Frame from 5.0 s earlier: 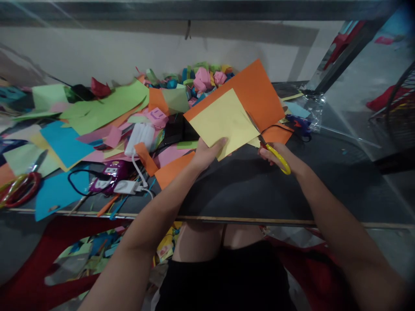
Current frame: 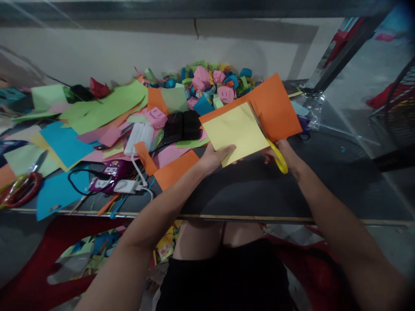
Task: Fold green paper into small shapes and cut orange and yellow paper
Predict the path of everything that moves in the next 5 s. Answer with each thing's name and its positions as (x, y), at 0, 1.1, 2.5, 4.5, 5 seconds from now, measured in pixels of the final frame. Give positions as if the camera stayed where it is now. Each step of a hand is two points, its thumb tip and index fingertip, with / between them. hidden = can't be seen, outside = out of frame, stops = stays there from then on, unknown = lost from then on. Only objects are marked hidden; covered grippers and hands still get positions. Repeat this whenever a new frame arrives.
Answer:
scissors with yellow and red handles: (269, 143) (269, 142) (270, 144) hidden (280, 133)
yellow paper square: (235, 134) (236, 134) (236, 133) (241, 140) (239, 138)
orange paper sheet: (266, 111) (267, 111) (266, 108) (274, 117) (230, 114)
left hand: (237, 144)/(237, 144) (237, 146)/(238, 144) (237, 145)/(237, 141) (242, 153)/(240, 147) (238, 150)/(237, 143)
right hand: (254, 149)/(263, 149) (263, 155)/(264, 155) (256, 153)/(265, 151) unknown

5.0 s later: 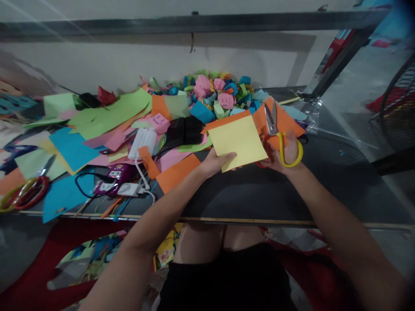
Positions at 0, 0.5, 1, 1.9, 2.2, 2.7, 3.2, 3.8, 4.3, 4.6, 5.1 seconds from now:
scissors with yellow and red handles: (276, 138) (287, 136) (267, 163) (276, 161) (276, 161) (276, 161) (276, 161) (276, 161) (273, 158) (271, 158) (279, 151)
yellow paper square: (238, 143) (226, 133) (215, 126) (239, 164) (239, 142) (232, 131) (233, 133) (230, 137) (226, 133) (225, 132) (218, 125)
orange paper sheet: (230, 120) (214, 112) (204, 110) (244, 137) (252, 118) (257, 125) (258, 125) (253, 127) (248, 127) (246, 127) (240, 117)
left hand: (238, 154)/(237, 147) (229, 143)/(226, 135) (220, 136)/(217, 132) (232, 172)/(235, 167) (222, 138)/(222, 143) (228, 138)/(223, 143) (227, 140)/(224, 144) (228, 143)/(226, 143) (225, 139)/(223, 140) (225, 139)/(223, 140) (218, 133)/(216, 133)
right hand: (282, 126)/(264, 145) (316, 126)/(285, 145) (263, 170)/(269, 164) (245, 151)/(252, 149) (250, 137)/(257, 138) (245, 136)/(249, 143) (245, 139)/(249, 145) (242, 141)/(246, 149) (271, 157)/(272, 151) (281, 170)/(275, 158) (276, 158)/(283, 158)

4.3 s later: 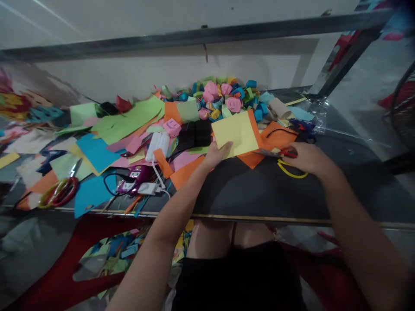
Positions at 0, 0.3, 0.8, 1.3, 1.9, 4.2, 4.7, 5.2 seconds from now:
scissors with yellow and red handles: (281, 158) (280, 158) (287, 151) (261, 141) (260, 146) stops
yellow paper square: (235, 135) (234, 135) (227, 128) (216, 121) (223, 124) stops
orange paper sheet: (255, 129) (254, 129) (248, 119) (234, 109) (241, 110) stops
left hand: (234, 141)/(232, 142) (234, 141)/(231, 142) (227, 136)/(225, 136) (218, 128)/(216, 130) (224, 132)/(222, 134) stops
right hand: (279, 157)/(280, 151) (289, 170)/(282, 158) (283, 158)/(291, 158) (249, 147)/(264, 152) (252, 150)/(264, 156) (253, 149)/(264, 156) (253, 148)/(262, 154) (254, 145)/(263, 155)

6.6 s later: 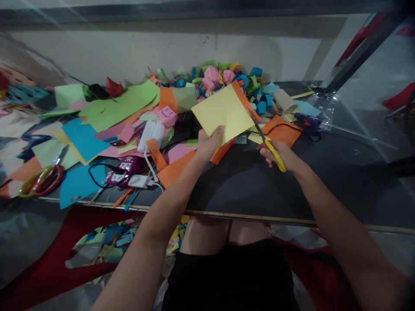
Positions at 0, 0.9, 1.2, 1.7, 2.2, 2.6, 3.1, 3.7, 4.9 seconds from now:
scissors with yellow and red handles: (266, 142) (269, 141) (269, 140) (269, 140) (268, 139) (268, 139) (268, 139) (270, 140) (275, 140)
yellow paper square: (223, 115) (231, 120) (233, 120) (232, 119) (232, 118) (231, 119) (231, 119) (237, 125) (242, 128)
orange paper sheet: (244, 100) (253, 103) (255, 104) (255, 102) (254, 100) (254, 100) (253, 100) (262, 104) (266, 104)
left hand: (225, 122)/(222, 124) (232, 127)/(229, 128) (233, 128)/(230, 130) (234, 128)/(231, 131) (234, 127)/(231, 131) (233, 127)/(230, 127) (234, 127)/(229, 130) (237, 134)/(234, 134) (240, 136)/(239, 137)
right hand: (252, 150)/(260, 151) (261, 142)/(267, 152) (257, 142)/(266, 150) (259, 140)/(267, 152) (257, 140)/(267, 153) (256, 140)/(268, 153) (256, 142)/(265, 152) (256, 147)/(263, 145) (259, 144)/(267, 150)

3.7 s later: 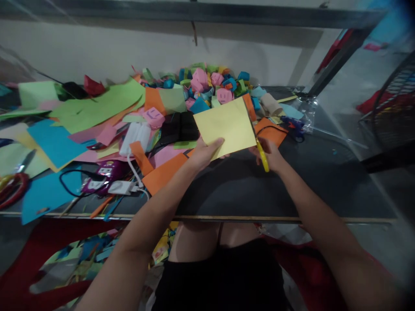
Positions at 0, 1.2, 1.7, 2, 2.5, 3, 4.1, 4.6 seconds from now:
yellow paper square: (226, 128) (230, 130) (230, 130) (230, 131) (229, 132) (239, 142) (251, 144) (241, 158)
orange paper sheet: (250, 107) (253, 108) (250, 106) hidden hidden hidden (221, 126) (224, 143)
left hand: (226, 137)/(223, 136) (229, 139)/(228, 140) (229, 138)/(227, 138) (228, 138)/(227, 138) (229, 138)/(227, 139) (237, 148)/(234, 148) (216, 130)/(218, 141) (223, 129)/(227, 127)
right hand: (245, 149)/(252, 147) (248, 146)/(256, 152) (247, 144)/(255, 153) (247, 143)/(256, 152) (257, 150)/(264, 146) (251, 141)/(255, 146) (251, 142)/(260, 148) (255, 139)/(252, 141)

